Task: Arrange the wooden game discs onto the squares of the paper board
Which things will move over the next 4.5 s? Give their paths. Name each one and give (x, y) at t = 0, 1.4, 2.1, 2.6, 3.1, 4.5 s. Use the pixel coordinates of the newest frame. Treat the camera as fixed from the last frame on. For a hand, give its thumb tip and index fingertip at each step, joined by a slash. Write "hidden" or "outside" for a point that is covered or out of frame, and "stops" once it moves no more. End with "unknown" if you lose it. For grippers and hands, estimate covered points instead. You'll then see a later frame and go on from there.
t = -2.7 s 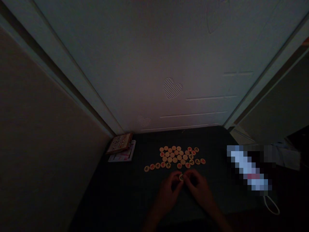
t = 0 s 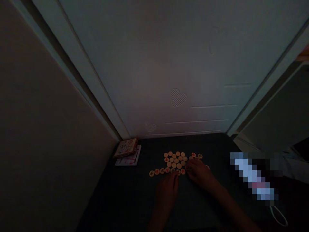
wooden disc with red character: (187, 168) (185, 179) (185, 181) stops
left hand: (176, 178)/(179, 174) (183, 184)/(184, 183) (185, 186)/(186, 179) (183, 182)/(183, 182) (182, 181)/(184, 180) (184, 186)/(185, 180)
right hand: (191, 172)/(187, 171) (188, 181)/(185, 179) (187, 181)/(185, 181) (186, 183)/(184, 183) (185, 183)/(184, 182) (186, 181)/(187, 185)

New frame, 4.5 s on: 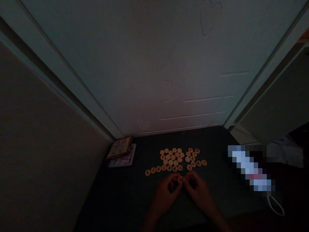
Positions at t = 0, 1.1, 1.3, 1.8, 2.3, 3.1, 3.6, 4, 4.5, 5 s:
wooden disc with red character: (181, 180) (178, 176) (178, 176) (180, 177) (181, 176) (185, 167) stops
left hand: (180, 184)/(182, 177) (178, 180)/(178, 173) (178, 181)/(179, 173) (179, 181)/(181, 174) (181, 180)/(182, 172) (185, 171)/(184, 164) (185, 173)/(183, 163) (173, 188)/(176, 185) (166, 185)/(168, 182) (165, 183)/(167, 181)
right hand: (183, 179)/(184, 182) (189, 174)/(186, 177) (189, 174)/(186, 176) (189, 174)/(187, 175) (196, 174)/(194, 173) (199, 179)/(191, 169) (199, 179)/(192, 168) (202, 176)/(197, 171) (202, 176)/(199, 173) (201, 175)/(199, 172)

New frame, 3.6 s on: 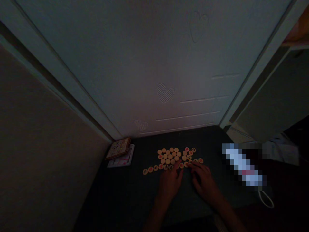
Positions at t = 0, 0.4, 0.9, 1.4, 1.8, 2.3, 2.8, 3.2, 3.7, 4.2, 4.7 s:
left hand: (182, 171)/(180, 162) (170, 186)/(172, 183) (163, 183)/(165, 181) (162, 181)/(165, 179) (162, 181)/(165, 179) (161, 183)/(166, 182) (161, 182)/(165, 180) (161, 182)/(165, 181) (160, 185)/(164, 183) (161, 182)/(161, 168) (160, 182)/(162, 169)
right hand: (195, 177)/(188, 167) (197, 174)/(193, 169) (197, 174)/(195, 171) (196, 173)/(195, 170) (197, 172)/(196, 170) (196, 173)/(197, 173) (196, 172)/(195, 172) (194, 174)/(193, 172) (179, 181)/(173, 175) (175, 181)/(166, 173) (175, 182)/(167, 173)

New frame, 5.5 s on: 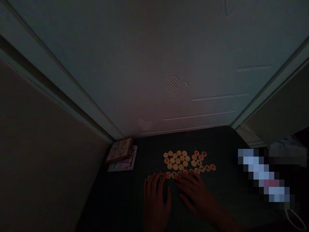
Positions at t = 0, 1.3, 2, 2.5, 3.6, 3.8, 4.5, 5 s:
wooden disc with black character: (204, 154) (202, 151) (204, 153) (209, 159) (210, 160) (209, 160) (210, 161) hidden
left hand: (165, 188)/(166, 176) (167, 154)/(168, 147) (196, 159)/(197, 154) (200, 161)/(206, 159) (195, 163)/(202, 161) (195, 165)/(202, 163) (192, 158)/(200, 153) (196, 165)/(196, 162)
right hand: (184, 196)/(175, 186) (199, 150)/(200, 146) (203, 153)/(201, 151) (208, 158)/(206, 158) (207, 156)/(206, 157) (206, 158)/(206, 157) (205, 153)/(206, 155) (198, 153)/(196, 154)

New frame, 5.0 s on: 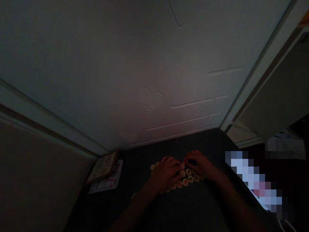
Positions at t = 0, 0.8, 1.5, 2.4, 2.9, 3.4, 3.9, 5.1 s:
wooden disc with red character: (185, 162) (186, 161) (182, 170) (183, 174) stops
plain wooden disc: (182, 166) (179, 155) (176, 154) (173, 154) stops
plain wooden disc: (182, 173) (179, 162) (178, 160) stops
left hand: (183, 177)/(184, 173) (180, 164)/(181, 161) (175, 161)/(178, 158) (182, 185)/(187, 178) (179, 184)/(186, 177) (164, 180)/(169, 176) (164, 179)/(166, 178) (157, 176)/(158, 172)
right hand: (186, 163)/(184, 163) (187, 161)/(186, 161) (181, 173)/(179, 174) (188, 167)/(184, 168) (188, 168)/(184, 168) (188, 165)/(185, 165) (188, 161)/(186, 161) (179, 175)/(172, 173)

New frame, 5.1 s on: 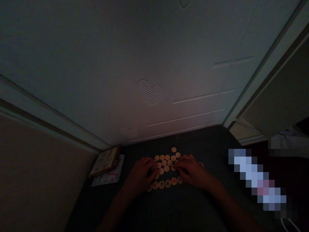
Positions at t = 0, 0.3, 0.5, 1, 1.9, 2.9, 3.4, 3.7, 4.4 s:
wooden disc with character on one side: (157, 175) (156, 175) (154, 171) (154, 170) (152, 170) (169, 164) (163, 162) (141, 168) (135, 182)
left hand: (157, 171)/(158, 167) (154, 171)/(155, 168) (153, 167)/(154, 165) (153, 172)/(155, 166) (152, 174)/(155, 167) (168, 161)/(173, 160) (166, 161)/(168, 159) (143, 166)/(145, 165) (138, 180)/(139, 179)
right hand: (180, 171)/(173, 169) (180, 169)/(172, 167) (180, 167)/(174, 165) (179, 170)/(173, 168) (179, 167)/(174, 165) (176, 170)/(171, 163) (179, 165)/(175, 162) (185, 158)/(180, 155) (185, 160)/(180, 157)

